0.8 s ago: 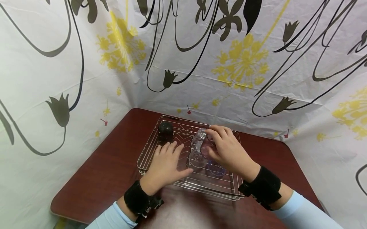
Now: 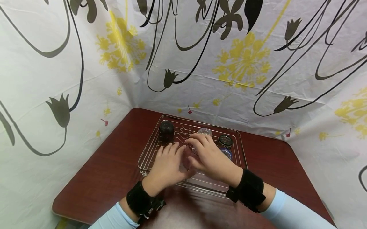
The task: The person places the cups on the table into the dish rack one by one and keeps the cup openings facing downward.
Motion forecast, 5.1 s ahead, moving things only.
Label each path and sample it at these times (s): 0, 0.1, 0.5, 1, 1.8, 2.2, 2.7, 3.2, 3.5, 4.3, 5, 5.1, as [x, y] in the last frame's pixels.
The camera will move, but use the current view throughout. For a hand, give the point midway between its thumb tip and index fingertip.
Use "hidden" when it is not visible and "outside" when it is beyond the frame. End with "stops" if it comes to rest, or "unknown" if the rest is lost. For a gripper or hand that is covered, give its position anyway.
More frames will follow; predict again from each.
translucent pink plastic cup: [189, 157] [188, 158] [188, 159] [188, 160] [191, 158] [189, 157] [192, 157] [191, 158] [185, 155] [166, 142] [163, 139] [164, 140]
left hand: [192, 160] [192, 160] [193, 163] [190, 164] [190, 161] [190, 156] [196, 157] [200, 159] [197, 154] [174, 140] [169, 140] [169, 140]
right hand: [190, 151] [189, 151] [190, 153] [192, 156] [198, 155] [196, 157] [195, 157] [194, 160] [199, 159] [218, 147] [224, 146] [225, 146]

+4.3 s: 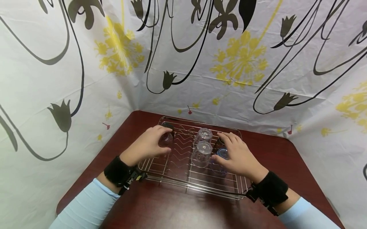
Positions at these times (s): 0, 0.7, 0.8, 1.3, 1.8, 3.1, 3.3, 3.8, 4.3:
right hand: [217, 145] [222, 144] [224, 144] [225, 146] [226, 148] unknown

